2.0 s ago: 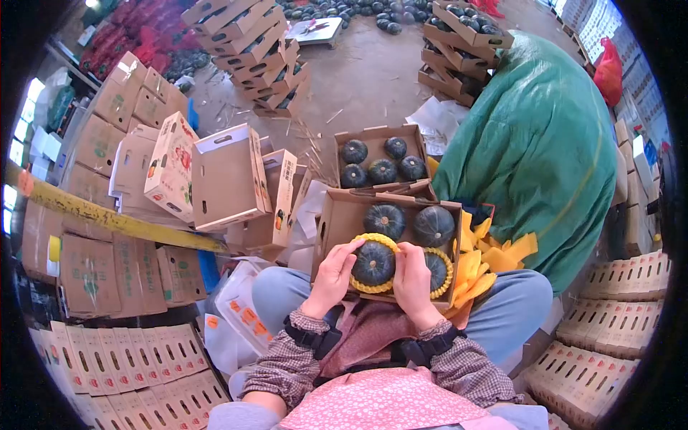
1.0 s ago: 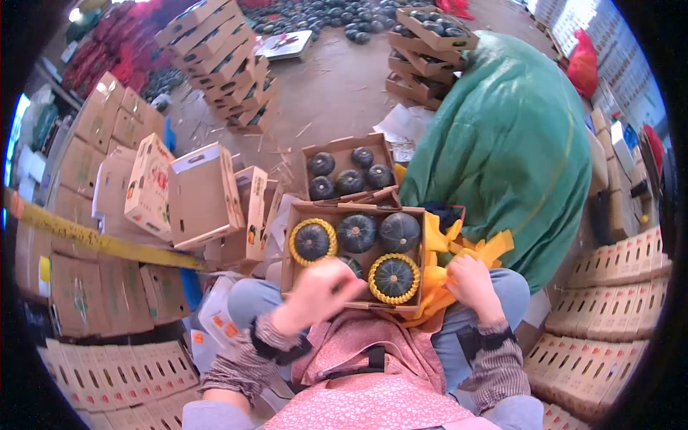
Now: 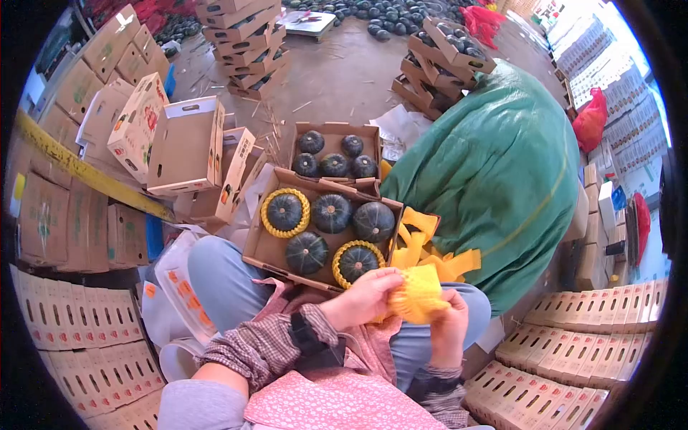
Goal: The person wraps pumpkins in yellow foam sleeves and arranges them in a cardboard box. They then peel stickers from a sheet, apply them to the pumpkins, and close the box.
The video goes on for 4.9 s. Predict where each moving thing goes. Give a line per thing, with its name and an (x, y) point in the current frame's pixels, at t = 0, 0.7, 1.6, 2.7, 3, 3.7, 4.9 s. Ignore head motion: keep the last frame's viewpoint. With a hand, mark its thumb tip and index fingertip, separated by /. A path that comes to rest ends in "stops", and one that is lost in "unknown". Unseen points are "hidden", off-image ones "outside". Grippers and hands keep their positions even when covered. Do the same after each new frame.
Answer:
dark green pumpkin: (284, 212) (284, 212) (284, 212) (284, 212) (284, 212) (292, 201) (291, 200)
dark green pumpkin: (306, 253) (306, 253) (306, 253) (378, 270) (377, 270) (331, 259) (274, 241)
yellow foam net sleeve: (285, 214) (285, 214) (285, 214) (285, 214) (285, 214) (295, 205) (294, 202)
yellow foam net sleeve: (417, 295) (338, 304) (293, 253) (393, 270) (384, 270) (317, 249) (275, 238)
left hand: (402, 277)/(411, 276) (344, 314)/(341, 308) (297, 236)/(295, 240) (358, 260)/(373, 246) (355, 251)/(363, 243) (281, 225)/(302, 174) (249, 251)/(256, 220)
right hand: (433, 307)/(437, 293) (352, 305)/(354, 292) (319, 248)/(312, 249) (400, 275)/(401, 256) (392, 269)/(403, 254) (323, 293)/(327, 231) (260, 264)/(283, 220)

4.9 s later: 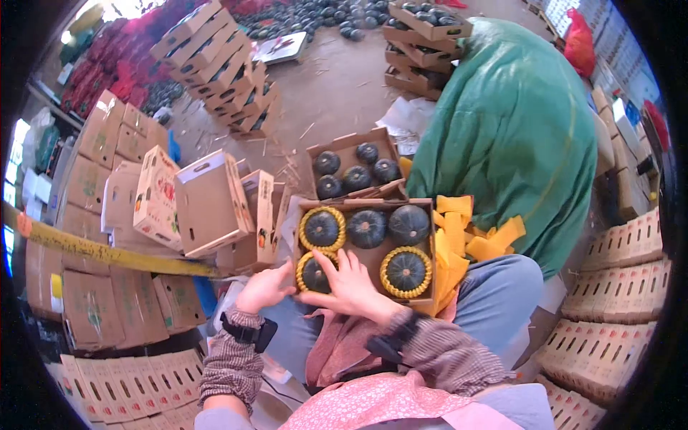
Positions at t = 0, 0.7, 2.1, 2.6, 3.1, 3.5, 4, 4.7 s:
dark green pumpkin: (367, 229) (370, 230) (424, 274) (424, 274) (424, 274) (427, 275) (418, 279) (362, 253)
yellow foam net sleeve: hidden (456, 230) (453, 311) (460, 327) (425, 335) (424, 269) (417, 278) (358, 252)
left hand: (297, 287)/(296, 256) (369, 255)/(384, 216) (438, 300)/(452, 296) (452, 329)/(452, 322) (412, 311)/(416, 309) (405, 258)/(403, 258) (389, 256)/(385, 250) (334, 261)/(332, 228)
right hand: (310, 298)/(320, 251) (442, 253)/(448, 247) (472, 315)/(473, 310) (458, 316)/(464, 274) (446, 345)/(435, 337) (448, 250)/(444, 256) (430, 269)/(449, 249) (356, 274)/(354, 233)

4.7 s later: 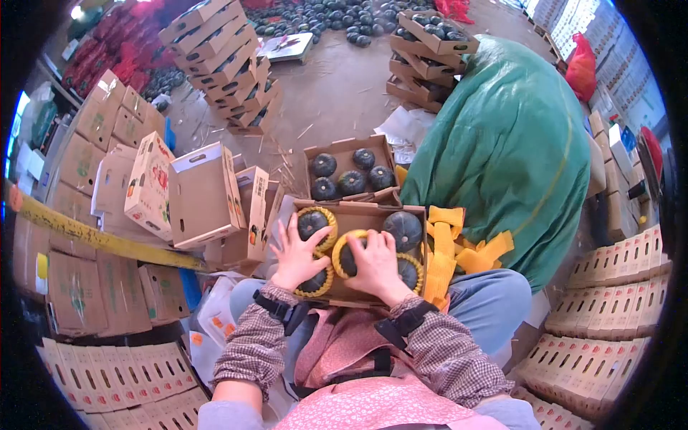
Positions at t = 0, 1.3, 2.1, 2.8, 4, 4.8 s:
dark green pumpkin: (402, 230) (402, 230) (402, 230) (402, 230) (356, 259) (355, 258)
yellow foam net sleeve: hidden (445, 296) (429, 294) (430, 316) (355, 256) (355, 256)
left hand: (327, 262)/(328, 229) (430, 327)/(418, 312) (415, 309)/(409, 305) (423, 321)/(415, 319) (327, 237)/(329, 242) (358, 283)/(343, 240)
right hand: (348, 276)/(349, 236) (448, 318)/(465, 315) (436, 304)/(460, 286) (422, 314)/(426, 303) (376, 231)/(379, 242) (382, 258)/(378, 241)

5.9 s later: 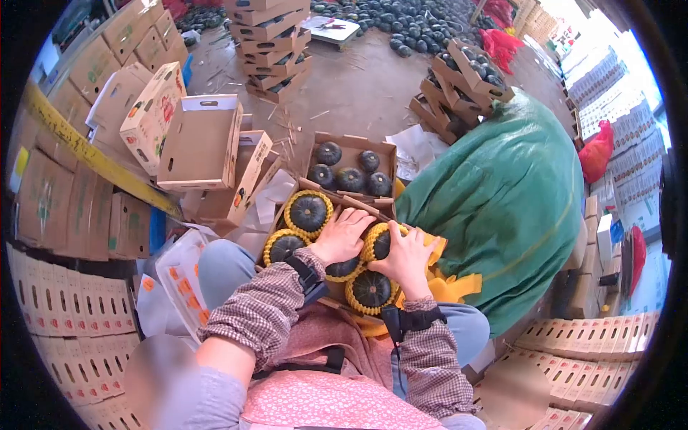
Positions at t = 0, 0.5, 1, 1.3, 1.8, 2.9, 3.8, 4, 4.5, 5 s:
yellow foam net sleeve: (342, 267) (342, 267) (356, 274) (352, 271) (347, 274) (339, 259) stops
yellow foam net sleeve: hidden hidden (440, 283) (442, 281) (382, 307) (409, 301) (375, 325) (371, 324) (356, 324) (345, 314)
left hand: (359, 237)/(373, 216) (360, 242)/(374, 217) (365, 263)/(361, 248) (368, 258)/(358, 250) (366, 262)/(356, 246) (398, 329)/(389, 317) (365, 342)/(360, 340) (354, 327)/(350, 328) (339, 309)/(349, 309) (349, 307)/(357, 286)
right hand: (373, 266)/(395, 223) (370, 268)/(390, 231) (436, 292)/(439, 283) (441, 280)/(443, 273) (386, 280)/(384, 277) (398, 330)/(412, 325) (371, 338)/(376, 337) (361, 341)/(372, 337) (383, 321)/(382, 310) (339, 325)/(354, 298)

